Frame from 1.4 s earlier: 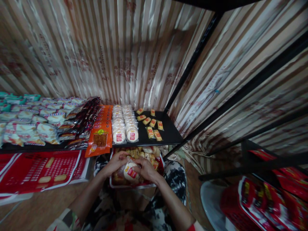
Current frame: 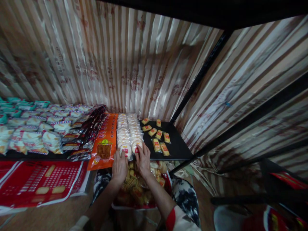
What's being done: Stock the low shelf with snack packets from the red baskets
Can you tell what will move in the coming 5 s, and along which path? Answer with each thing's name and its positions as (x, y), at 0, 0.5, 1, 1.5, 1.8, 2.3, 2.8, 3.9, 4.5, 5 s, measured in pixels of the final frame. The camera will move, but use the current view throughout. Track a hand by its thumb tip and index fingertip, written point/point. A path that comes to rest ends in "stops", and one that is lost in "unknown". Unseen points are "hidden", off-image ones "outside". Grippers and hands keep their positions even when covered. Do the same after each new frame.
round white rice cracker packet: hidden hidden hidden hidden hidden (148, 174) (140, 187) (140, 176) (142, 170) (139, 155)
left hand: (125, 157)/(125, 151) (123, 151)/(123, 146) (125, 157)/(126, 149) (139, 187)/(144, 185) (140, 189)/(145, 186) (142, 192)/(146, 190) (135, 186)/(137, 183) (139, 184)/(134, 183) (137, 182)/(133, 181) (134, 166)/(139, 161)
right hand: (138, 153)/(137, 145) (139, 154)/(138, 146) (144, 162)/(141, 156) (157, 171)/(153, 164) (157, 169)/(154, 167) (151, 182)/(148, 183) (148, 198)/(147, 198) (151, 174)/(150, 175) (145, 174)/(144, 170) (143, 156)/(141, 153)

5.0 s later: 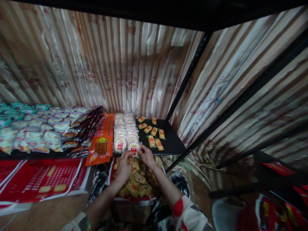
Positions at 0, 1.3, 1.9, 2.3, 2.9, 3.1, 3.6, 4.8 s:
round white rice cracker packet: hidden hidden hidden (149, 166) (138, 168) (136, 167) (131, 164) (120, 148)
left hand: (129, 160)/(133, 154) (132, 159)/(136, 154) (140, 177)/(144, 179) (140, 181)/(144, 180) (135, 171)/(133, 170) (132, 170)/(131, 169) (130, 172)/(130, 169) (121, 159)/(123, 149)
right hand: (137, 150)/(136, 148) (151, 155)/(151, 153) (157, 160)/(158, 159) (154, 166)/(152, 166) (145, 166)/(145, 166) (143, 166)/(144, 165) (137, 169)/(137, 166) (127, 144)/(126, 137)

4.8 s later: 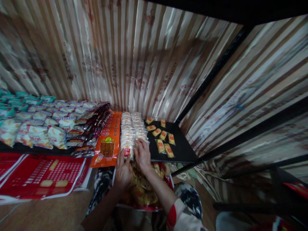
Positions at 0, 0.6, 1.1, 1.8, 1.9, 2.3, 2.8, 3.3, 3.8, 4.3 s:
round white rice cracker packet: hidden hidden hidden (162, 173) (161, 177) (151, 197) (143, 181) (144, 158) (143, 155) (144, 154)
left hand: (128, 165)/(131, 153) (129, 165)/(132, 152) (138, 178)/(143, 170) (141, 191)/(146, 187) (141, 191)/(144, 180) (145, 191)/(145, 181) (138, 181)/(137, 177) (135, 170)/(138, 160) (137, 169)/(140, 158) (139, 174)/(142, 159)
right hand: (136, 148)/(135, 141) (141, 153)/(142, 145) (167, 170)/(171, 165) (168, 174)/(165, 169) (167, 175)/(163, 170) (153, 183)/(152, 179) (149, 181)/(147, 178) (149, 156)/(146, 152) (149, 153)/(147, 150) (148, 155)/(149, 149)

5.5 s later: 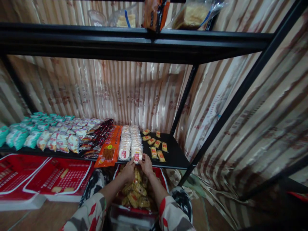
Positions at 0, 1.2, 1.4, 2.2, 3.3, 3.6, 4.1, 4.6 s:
round white rice cracker packet: (137, 156) (137, 152) (137, 152) (137, 153) (137, 153) (137, 152) stops
left hand: (133, 174)/(137, 162) (132, 163)/(137, 158) (133, 162)/(137, 157) (132, 166)/(137, 165) (129, 156)/(132, 152) (125, 148)/(126, 143) (130, 155)/(129, 145) (130, 153)/(132, 144)
right hand: (139, 160)/(141, 155) (141, 155)/(141, 152) (141, 155)/(141, 152) (148, 159)/(149, 156) (143, 152)/(146, 147) (142, 149)/(144, 145) (137, 151)/(143, 145) (138, 149)/(143, 144)

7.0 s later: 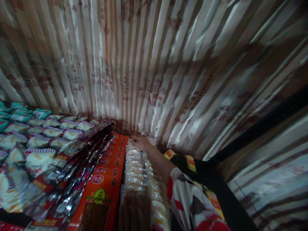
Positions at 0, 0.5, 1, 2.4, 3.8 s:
right hand: (129, 140)/(130, 138) (132, 135)/(133, 133) (143, 139)/(142, 142) (142, 142)/(144, 145) (136, 139)/(136, 135)

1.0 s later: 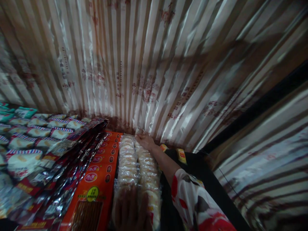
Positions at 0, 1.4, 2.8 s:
right hand: (136, 135)/(136, 138) (136, 138)/(138, 141) (130, 135)/(129, 131)

